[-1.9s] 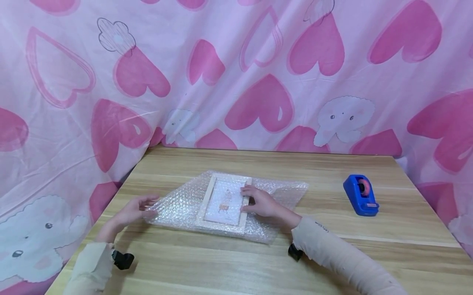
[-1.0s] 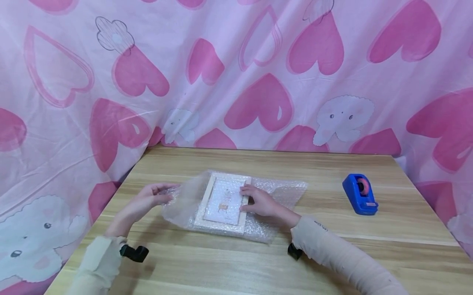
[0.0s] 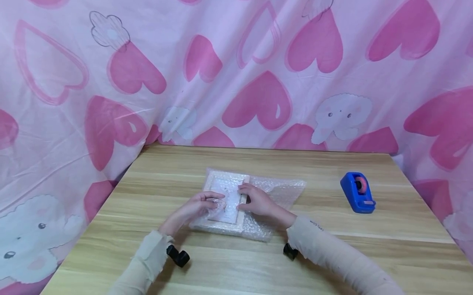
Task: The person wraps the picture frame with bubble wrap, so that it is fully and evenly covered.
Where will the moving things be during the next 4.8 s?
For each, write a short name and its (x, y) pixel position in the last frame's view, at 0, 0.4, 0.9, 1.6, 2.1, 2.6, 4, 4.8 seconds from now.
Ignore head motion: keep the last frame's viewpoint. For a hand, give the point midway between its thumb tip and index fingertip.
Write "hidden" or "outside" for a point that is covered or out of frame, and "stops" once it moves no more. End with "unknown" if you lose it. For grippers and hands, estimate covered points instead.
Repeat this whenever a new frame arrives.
left hand: (222, 204) (225, 210) (228, 213) (228, 213) (207, 194) (213, 197) unknown

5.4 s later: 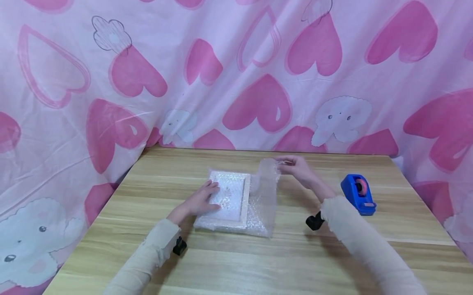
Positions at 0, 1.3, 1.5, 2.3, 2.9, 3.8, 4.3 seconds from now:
bubble wrap sheet: (238, 202) (227, 201) stops
right hand: (277, 163) (225, 178) (224, 180) (225, 181) (255, 194) (244, 194) (243, 199)

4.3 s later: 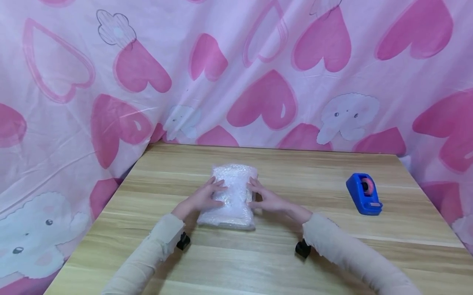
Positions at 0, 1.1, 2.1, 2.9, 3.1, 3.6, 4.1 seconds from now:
left hand: (226, 198) (228, 197) (223, 189) stops
right hand: (247, 196) (241, 196) (242, 199) (243, 195) (251, 188) (309, 175) (370, 190)

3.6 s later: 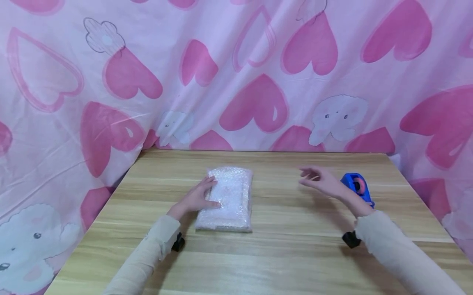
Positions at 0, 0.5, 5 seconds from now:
right hand: (302, 176) (362, 189) (374, 209)

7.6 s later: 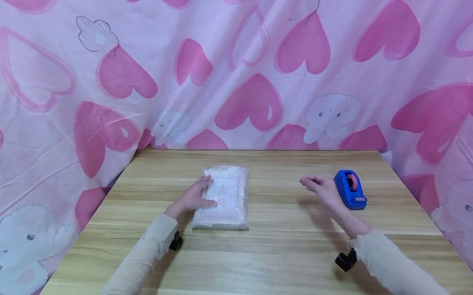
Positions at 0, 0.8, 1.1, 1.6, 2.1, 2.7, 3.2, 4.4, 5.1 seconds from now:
strip of clear tape: (302, 180) (226, 179) (220, 184) (216, 186) (215, 188) stops
right hand: (303, 180) (227, 179) (220, 183) (216, 185) (215, 188) (217, 190) stops

